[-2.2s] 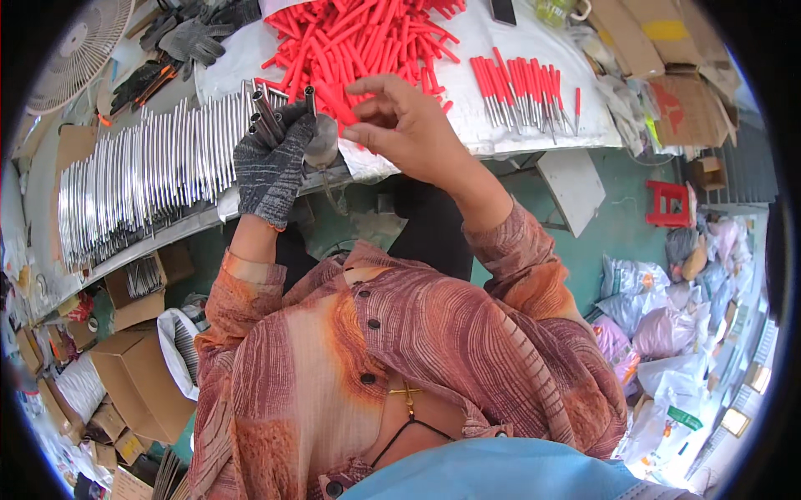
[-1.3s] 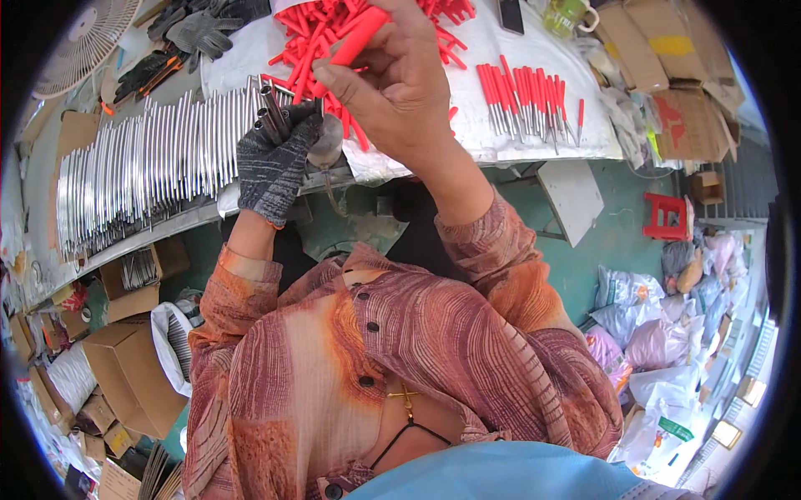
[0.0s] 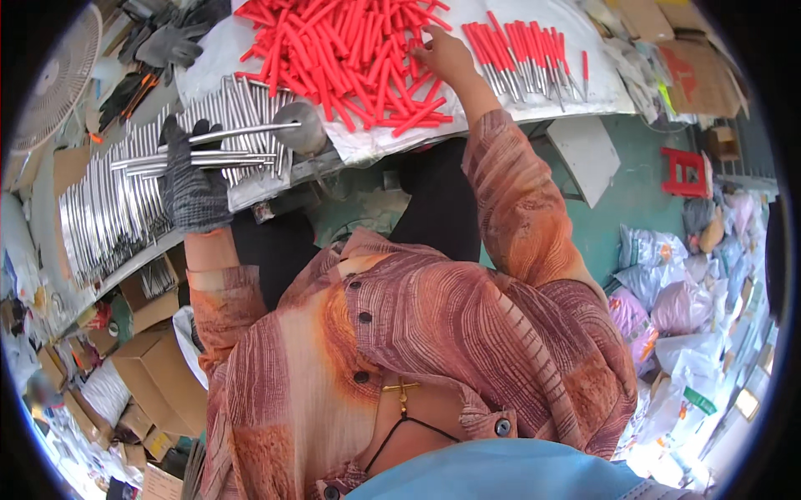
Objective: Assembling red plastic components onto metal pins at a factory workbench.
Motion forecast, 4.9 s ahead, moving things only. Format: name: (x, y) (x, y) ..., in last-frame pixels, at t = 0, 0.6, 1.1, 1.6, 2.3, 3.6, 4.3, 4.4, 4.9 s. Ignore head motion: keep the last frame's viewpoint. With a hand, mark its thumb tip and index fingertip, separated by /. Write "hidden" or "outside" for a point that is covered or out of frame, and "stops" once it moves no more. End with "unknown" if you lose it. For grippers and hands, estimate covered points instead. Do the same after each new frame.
bundle of metal pins: (200, 155) (249, 108) (241, 115) (247, 154) (224, 154) (254, 122) (240, 167) (238, 169) (234, 151)
red plastic sleeve: (414, 60) (366, 21) (275, 49) hidden hidden hidden hidden hidden hidden
red plastic sleeve: hidden hidden hidden hidden (422, 60) (268, 77) (450, 23) (464, 21) (512, 21)
left hand: (176, 127)/(179, 116) (288, 113)/(280, 96) (286, 117)/(281, 100) (235, 123)/(253, 118) (212, 123)/(219, 109) (291, 117)/(291, 104) (189, 135)/(225, 123) (188, 140)/(222, 127) (176, 141)/(203, 122)
right hand: (420, 51)/(435, 31) (357, 22)/outside (268, 78)/outside (266, 88)/(265, 109) (418, 57)/(440, 46) (261, 84)/(252, 63) (249, 71)/(259, 96) (249, 77)/(258, 101) (474, 14)/(501, 2)

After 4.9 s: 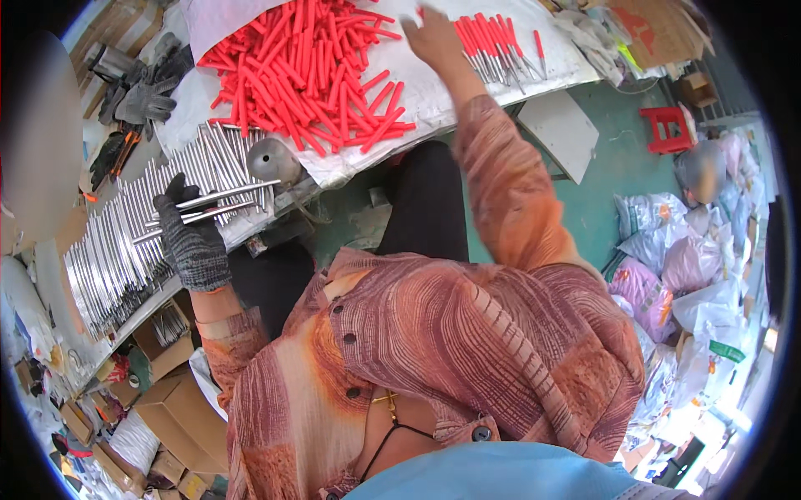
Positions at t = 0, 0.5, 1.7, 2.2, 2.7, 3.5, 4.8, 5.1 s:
bundle of metal pins: (203, 209) (189, 199) (222, 172) (222, 172) (224, 172) (208, 170) (210, 176) (226, 170)
red plastic sleeve: hidden (387, 86) (252, 131) (248, 134) (223, 141) hidden hidden hidden
red plastic sleeve: hidden hidden hidden hidden hidden hidden (304, 73) (271, 99)
left hand: (151, 211)/(170, 190) (160, 182)/(174, 166) (240, 161)/(237, 145) (239, 159)/(237, 144) (242, 161)/(240, 146) (236, 167)/(235, 155) (219, 164)/(215, 149) (236, 164)/(234, 149)
right hand: (385, 21)/(406, 1) (373, 88)/(385, 66) (247, 145)/(241, 129) (246, 140)/(243, 129) (234, 135)/(232, 124) (179, 135)/(186, 150) (319, 62)/(321, 44) (286, 79)/(299, 51)

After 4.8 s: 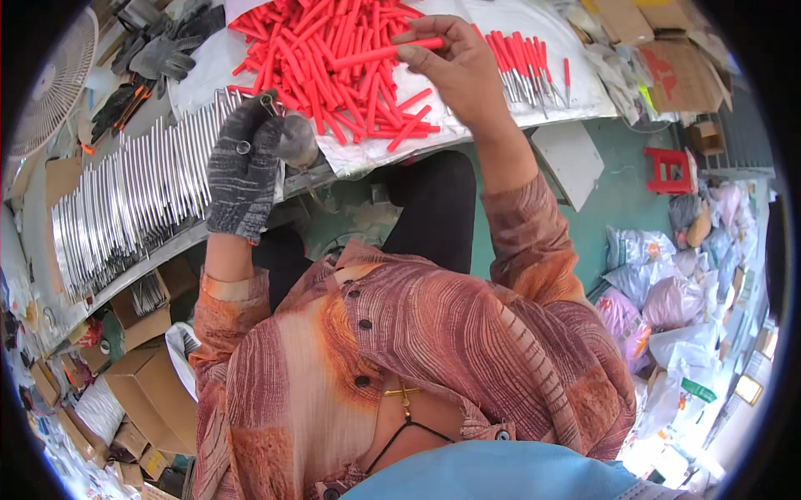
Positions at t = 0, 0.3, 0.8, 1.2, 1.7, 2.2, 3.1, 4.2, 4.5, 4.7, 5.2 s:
bundle of metal pins: (254, 127) (271, 127) (254, 142) (214, 162) (220, 153) (276, 105) hidden hidden hidden hidden hidden
bundle of metal pins: hidden hidden hidden hidden hidden hidden hidden (256, 109) (227, 126) (216, 141) (228, 145)
red plastic sleeve: (388, 52) (357, 67) (295, 97) hidden hidden hidden hidden hidden hidden hidden hidden
red plastic sleeve: hidden hidden hidden hidden hidden (408, 65) (275, 111) hidden hidden hidden hidden
left hand: (269, 118)/(268, 100) (285, 123)/(286, 106) (284, 127)/(287, 114) (178, 132)/(219, 125) (184, 126)/(219, 116) (299, 105)/(291, 96) (262, 127)/(258, 108) (264, 119)/(231, 95) (240, 126)/(214, 118) (225, 119)/(221, 120) (234, 123)/(222, 119)
right hand: (409, 47)/(413, 29) (384, 52)/(400, 29) (257, 89)/(264, 84) (268, 84)/(270, 99) (403, 68)/(420, 60) (408, 73)/(408, 60) (258, 83)/(258, 77) (386, 85)/(399, 78) (397, 89)/(400, 71) (417, 93)/(417, 74) (400, 108)/(417, 73)

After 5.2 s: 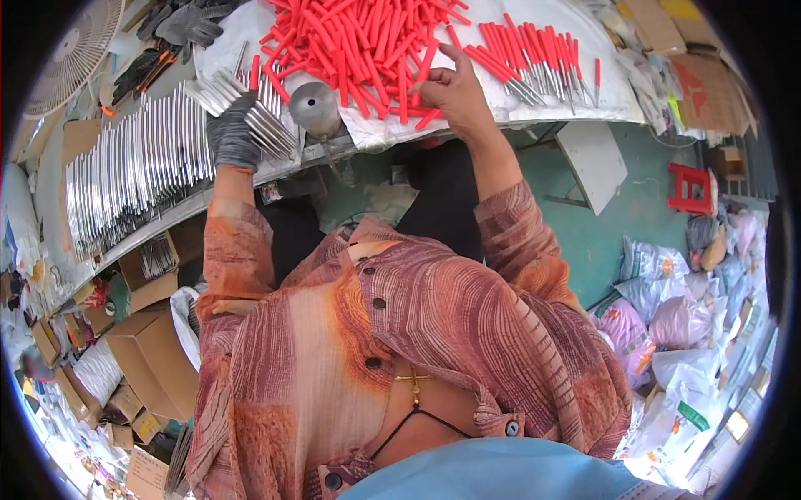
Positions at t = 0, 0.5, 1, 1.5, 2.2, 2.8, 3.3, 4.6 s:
bundle of metal pins: (244, 115) (225, 97) (262, 102) (258, 93) (260, 119) (257, 121) (220, 121) (261, 98)
red plastic sleeve: (425, 67) (403, 67) (346, 62) (296, 54) (450, 33) (506, 38) hidden hidden
red plastic sleeve: hidden hidden hidden hidden hidden hidden (434, 51) outside
left hand: (252, 93)/(240, 90) (244, 72)/(203, 68) (296, 83)/(283, 71) (299, 83)/(288, 68) (255, 97)/(267, 83) (232, 106)/(238, 97) (228, 106)/(222, 95) (298, 87)/(289, 72)
right hand: (420, 85)/(439, 53) (385, 91)/(421, 41) (357, 74)/(349, 55) (308, 42)/(329, 30) (269, 40)/(267, 73) (478, 28)/(497, 21) (441, 56)/(444, 43) (318, 24)/outside

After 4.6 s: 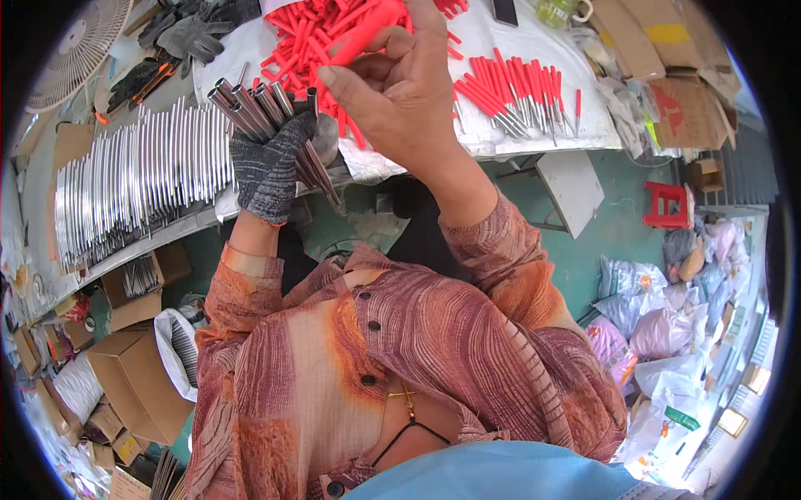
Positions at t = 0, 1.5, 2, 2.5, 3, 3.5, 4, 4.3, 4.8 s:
bundle of metal pins: (269, 125) (224, 155) (247, 126) (267, 126) (272, 151) (249, 159) (217, 148) (260, 124) (264, 125)
red plastic sleeve: (360, 37) (436, 69) hidden hidden hidden hidden hidden hidden hidden
red plastic sleeve: hidden hidden (391, 55) (340, 47) (447, 61) (485, 71) hidden hidden hidden
red plastic sleeve: hidden hidden hidden hidden hidden hidden (425, 94) (405, 87) (363, 59)
left hand: (307, 117)/(298, 101) (212, 131)/(218, 122) (283, 114)/(265, 102) (307, 118)/(297, 102) (258, 121)/(270, 112) (228, 134)/(235, 128) (228, 124)/(213, 110) (295, 117)/(280, 103) (309, 120)/(298, 103)
right hand: (346, 61)/outside (423, 77)/(445, 66) (402, 41)/(426, 19) (330, 71)/(356, 7) (294, 85)/(291, 103) (463, 68)/(485, 58) (429, 112)/(436, 97) (419, 81)/(432, 61) (355, 69)/(374, 25)

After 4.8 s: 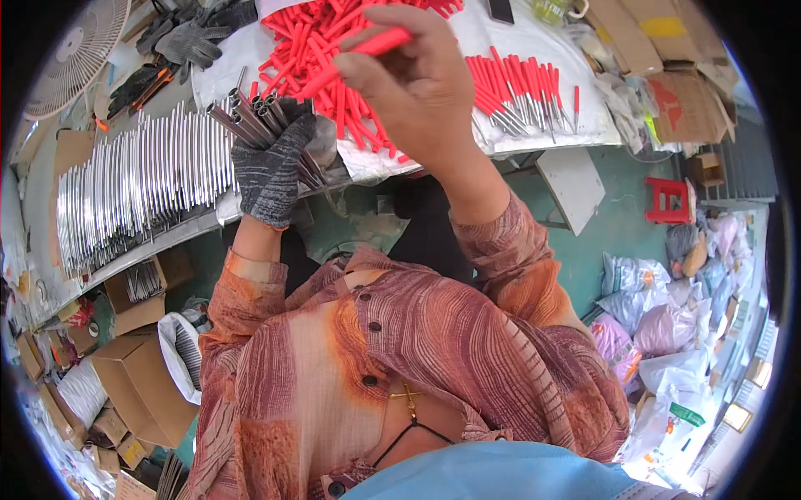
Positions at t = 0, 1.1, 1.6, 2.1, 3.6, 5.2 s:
bundle of metal pins: (263, 127) (234, 168) (218, 142) (265, 121) (213, 153) (275, 158)
red plastic sleeve: (357, 60) (439, 81) hidden hidden hidden hidden
red plastic sleeve: hidden hidden (390, 71) (364, 48) hidden hidden
red plastic sleeve: hidden hidden hidden hidden (415, 101) (290, 108)
left hand: (307, 122)/(296, 105) (215, 140)/(220, 136) (255, 121)/(240, 112) (314, 123)/(301, 103) (217, 125)/(207, 114) (265, 125)/(277, 112)
right hand: (349, 70)/(366, 25) (418, 98)/(443, 81) (402, 66)/(409, 47) (364, 48)/(389, 9) (424, 111)/(424, 101) (289, 86)/(289, 108)

